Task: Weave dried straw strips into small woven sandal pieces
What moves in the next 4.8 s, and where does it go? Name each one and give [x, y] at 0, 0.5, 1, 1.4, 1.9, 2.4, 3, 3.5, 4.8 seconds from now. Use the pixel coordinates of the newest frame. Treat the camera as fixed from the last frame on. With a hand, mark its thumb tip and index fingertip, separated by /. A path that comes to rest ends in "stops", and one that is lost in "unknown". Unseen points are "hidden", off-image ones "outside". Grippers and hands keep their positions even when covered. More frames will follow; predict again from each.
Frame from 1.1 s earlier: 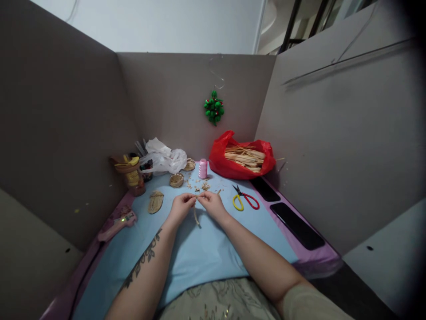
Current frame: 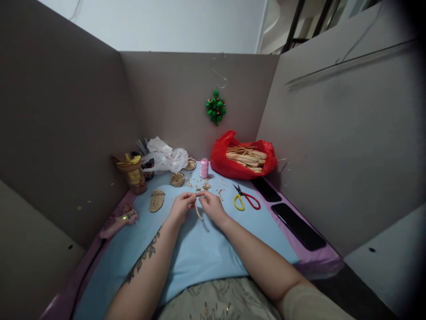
thin braided straw strip: [198, 211] [195, 209] [196, 210] [192, 212] [190, 208] [182, 207] [184, 212] [188, 210] [187, 209]
left hand: [198, 196]/[196, 199] [198, 196]/[196, 200] [197, 194]/[195, 197] [196, 196]/[196, 198] [190, 192]/[189, 195] [187, 190]/[185, 193] [194, 194]/[192, 198] stops
right hand: [201, 199]/[197, 197] [201, 199]/[196, 196] [201, 199]/[196, 195] [204, 200]/[194, 196] [201, 198]/[198, 199] [214, 190]/[212, 193] [199, 201]/[199, 196] [199, 201]/[199, 197] [205, 196]/[201, 194]

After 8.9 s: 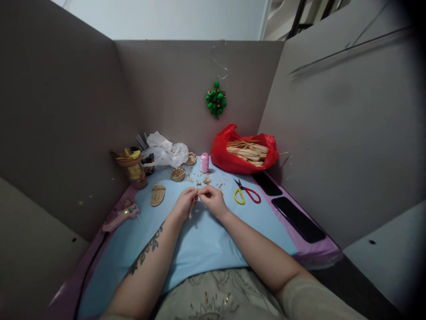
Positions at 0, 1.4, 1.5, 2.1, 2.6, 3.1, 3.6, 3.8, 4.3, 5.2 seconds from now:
thin braided straw strip: [192, 207] [195, 210] [197, 206] [195, 201] [197, 205] [192, 205] [197, 205] [196, 203] [197, 206] [202, 200]
left hand: [199, 192]/[197, 195] [202, 193]/[204, 197] [201, 192]/[203, 198] [196, 188]/[199, 192] [200, 189]/[202, 198] [191, 184]/[195, 187] [189, 183]/[194, 187] [189, 182]/[191, 188] [190, 184]/[192, 191] [198, 198]/[198, 203]
right hand: [201, 195]/[200, 196] [203, 193]/[208, 188] [202, 194]/[207, 189] [200, 192]/[205, 190] [201, 192]/[205, 189] [200, 192]/[205, 189] [201, 192]/[205, 190] [204, 192]/[205, 190] [205, 191]/[206, 189] [210, 190]/[210, 186]

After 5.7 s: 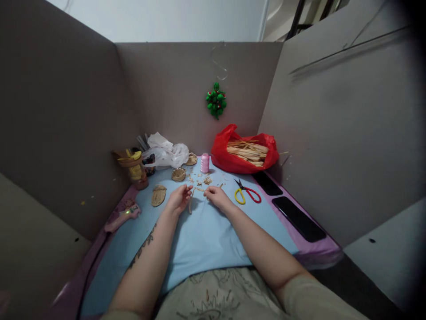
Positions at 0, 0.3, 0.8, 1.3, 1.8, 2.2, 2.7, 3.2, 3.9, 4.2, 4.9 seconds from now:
thin braided straw strip: [190, 201] [192, 201] [193, 206] [191, 206] [198, 200] [197, 197] [199, 195] [200, 203] [198, 205] [197, 205] [193, 202]
left hand: [188, 186]/[190, 188] [189, 187]/[188, 189] [194, 189]/[188, 193] [193, 187]/[188, 192] [198, 193]/[196, 192] [197, 189]/[198, 195] [197, 194]/[198, 196] [201, 190]/[200, 195] [196, 190]/[193, 194] [196, 190]/[195, 193] [192, 187]/[191, 190]
right hand: [205, 194]/[205, 197] [202, 191]/[205, 193] [201, 192]/[206, 194] [201, 192]/[205, 194] [207, 187]/[209, 189] [206, 188]/[209, 190] [207, 187]/[210, 190] [204, 190]/[209, 192] [204, 187]/[206, 191] [205, 188]/[204, 189] [198, 196]/[197, 199]

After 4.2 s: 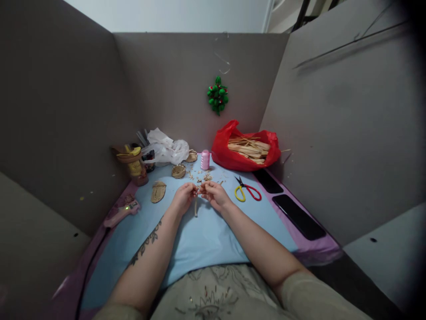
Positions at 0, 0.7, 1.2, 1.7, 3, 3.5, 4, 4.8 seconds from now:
thin braided straw strip: [196, 202] [192, 199] [198, 192] [200, 188] [204, 215] [201, 208] [208, 204] [207, 204]
left hand: [196, 187]/[195, 190] [191, 184]/[190, 187] [195, 185]/[196, 187] [194, 185]/[195, 185] [185, 178]/[182, 173] [200, 193]/[199, 196] [203, 190]/[201, 189] [207, 195]/[203, 192]
right hand: [204, 185]/[204, 186] [197, 193]/[196, 196] [200, 187]/[198, 188] [206, 183]/[207, 186] [198, 196]/[199, 198] [200, 191]/[202, 194] [206, 184]/[207, 186] [204, 186]/[205, 187]

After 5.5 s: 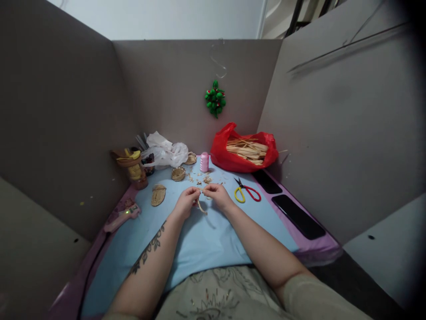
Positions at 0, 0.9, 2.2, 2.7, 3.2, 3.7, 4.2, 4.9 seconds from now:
thin braided straw strip: [200, 205] [207, 204] [199, 191] [200, 188] [202, 191] [204, 196] [208, 195] [206, 199]
left hand: [202, 192]/[199, 195] [203, 191]/[200, 194] [198, 189]/[197, 193] [193, 187]/[192, 189] [193, 188]/[192, 190] [202, 192]/[199, 196] [204, 193]/[204, 200] [204, 194]/[205, 201]
right hand: [203, 192]/[204, 193] [205, 189]/[204, 190] [202, 191]/[202, 192] [206, 187]/[206, 189] [209, 185]/[209, 188] stops

